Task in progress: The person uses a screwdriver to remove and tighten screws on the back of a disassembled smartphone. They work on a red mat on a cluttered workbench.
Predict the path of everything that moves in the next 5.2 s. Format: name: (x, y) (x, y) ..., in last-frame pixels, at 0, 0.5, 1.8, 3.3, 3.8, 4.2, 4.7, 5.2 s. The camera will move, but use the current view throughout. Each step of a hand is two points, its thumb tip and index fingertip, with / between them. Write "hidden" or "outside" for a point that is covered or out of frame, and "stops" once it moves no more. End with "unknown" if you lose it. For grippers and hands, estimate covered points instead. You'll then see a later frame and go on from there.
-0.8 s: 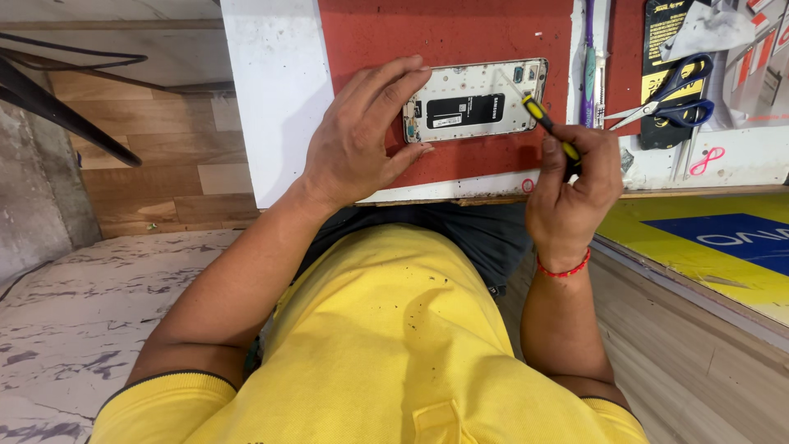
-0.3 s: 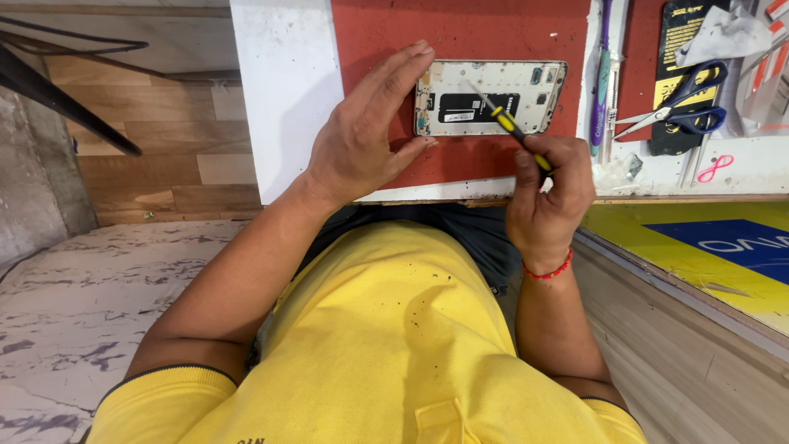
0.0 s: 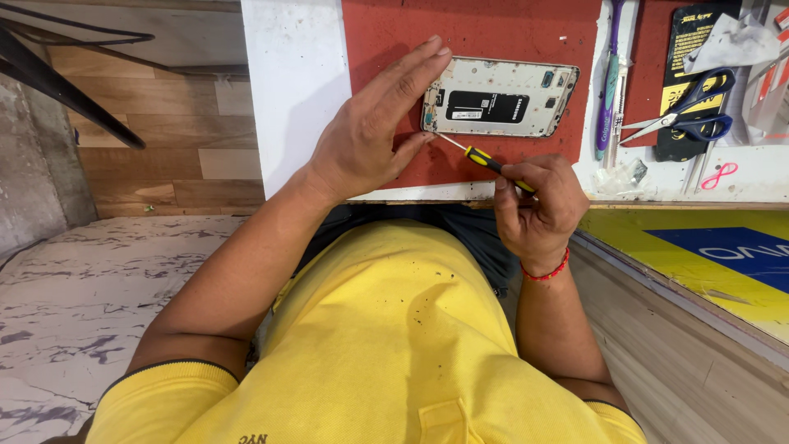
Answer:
yellow and black screwdriver: (486, 160) (481, 166) (584, 123) (601, 157) (613, 136) (599, 152) (608, 138) (596, 113)
left hand: (429, 140)/(444, 55) (434, 151)/(445, 58) (440, 147)/(447, 56) (442, 142)/(451, 68) (442, 141)/(453, 68) (442, 140)/(453, 69) (443, 141)/(454, 70) (451, 154)/(455, 70)
right hand: (507, 170)/(512, 168) (501, 175)/(509, 173) (592, 141)/(598, 148) (613, 173)/(621, 179) (616, 156)/(621, 157) (611, 165)/(614, 173) (617, 156)/(621, 160) (600, 123)/(598, 120)

